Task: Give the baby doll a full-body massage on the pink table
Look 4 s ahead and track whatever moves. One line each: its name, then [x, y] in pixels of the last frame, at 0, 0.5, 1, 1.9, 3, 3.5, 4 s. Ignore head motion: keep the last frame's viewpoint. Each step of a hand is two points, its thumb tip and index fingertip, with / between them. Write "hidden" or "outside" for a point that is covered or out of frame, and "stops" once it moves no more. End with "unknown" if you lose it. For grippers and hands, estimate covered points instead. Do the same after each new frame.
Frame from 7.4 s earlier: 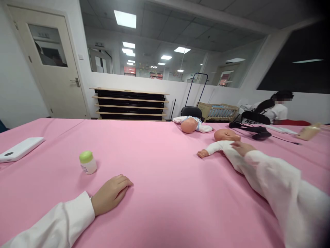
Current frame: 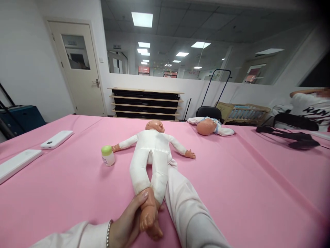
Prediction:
baby doll with white cloth body: [153, 146] [154, 149] [156, 158] stops
small bottle with green cap: [108, 156] [108, 156] [108, 156] [108, 156] [97, 150] [123, 158] [131, 168]
left hand: [147, 188]/[157, 200] [148, 192]/[159, 216] [153, 213]/[159, 217] [126, 182]/[124, 182] [110, 151]/[96, 150] [120, 163]/[121, 154] [121, 168]/[129, 164]

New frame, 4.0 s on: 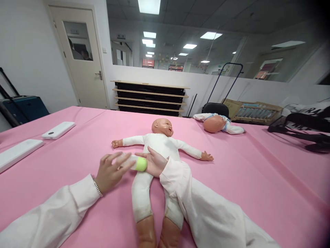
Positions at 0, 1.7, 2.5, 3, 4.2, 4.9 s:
baby doll with white cloth body: [161, 152] [161, 152] [163, 159] stops
small bottle with green cap: [135, 163] [119, 150] stops
left hand: [124, 163]/[133, 160] [192, 188]/[194, 144] [170, 116]/[165, 116] [159, 119]/[158, 117] stops
right hand: [147, 145]/[133, 154] [185, 125]/[158, 119] [169, 119]/[165, 122] [162, 119]/[160, 117] stops

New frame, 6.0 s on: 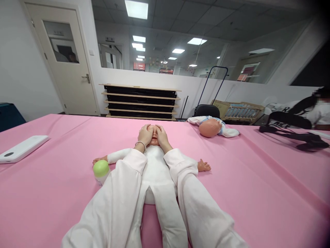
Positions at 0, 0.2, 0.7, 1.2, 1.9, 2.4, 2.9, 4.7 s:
baby doll with white cloth body: [155, 172] [155, 172] [153, 172] [153, 172] [153, 173] [153, 180] stops
small bottle with green cap: [102, 173] [102, 173] [102, 173] [102, 173] [102, 173] [102, 173] [96, 173] [100, 181]
left hand: [151, 128]/[151, 124] [147, 127]/[150, 125] [152, 133]/[148, 126] [153, 140]/[146, 126] [147, 138]/[146, 127] [138, 160]/[142, 151] [104, 170]/[88, 162] [168, 241]/[174, 194]
right hand: [157, 129]/[155, 126] [160, 130]/[157, 125] [156, 133]/[159, 128] [156, 138]/[159, 128] [159, 139]/[158, 131] [170, 142]/[167, 138] [140, 178]/[128, 176] [171, 166]/[142, 171]

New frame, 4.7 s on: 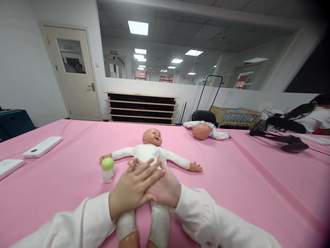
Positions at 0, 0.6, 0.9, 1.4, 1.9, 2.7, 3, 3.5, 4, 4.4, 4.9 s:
left hand: [156, 202]/[161, 173] [152, 166]/[157, 165] [158, 171]/[160, 172] [158, 173]/[163, 174] [156, 171]/[162, 170] [151, 168]/[155, 169] [146, 162]/[150, 164] [147, 150]/[146, 146] [139, 151]/[141, 144] [133, 151]/[132, 147] [137, 151]/[138, 148]
right hand: [160, 154]/[140, 158] [148, 153]/[145, 151] [142, 155]/[139, 157] [143, 154]/[140, 154] [143, 154]/[139, 153] [148, 153]/[145, 153] [155, 150]/[153, 149] [158, 156]/[158, 149] [163, 159]/[162, 149] [171, 157]/[175, 152] [166, 159]/[166, 151]

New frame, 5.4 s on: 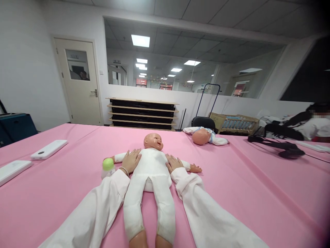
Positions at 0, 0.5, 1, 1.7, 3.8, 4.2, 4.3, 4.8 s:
left hand: [141, 155]/[142, 150] [138, 153]/[138, 145] [138, 154]/[139, 147] [139, 180]/[144, 166] [136, 231]/[151, 214] [135, 247]/[153, 237] outside/[150, 237] outside/[153, 239]
right hand: [166, 162]/[167, 156] [170, 162]/[169, 152] [170, 161]/[171, 152] [162, 189]/[158, 169] [158, 239]/[146, 224] outside/[147, 245] outside/[150, 245] outside/[144, 247]

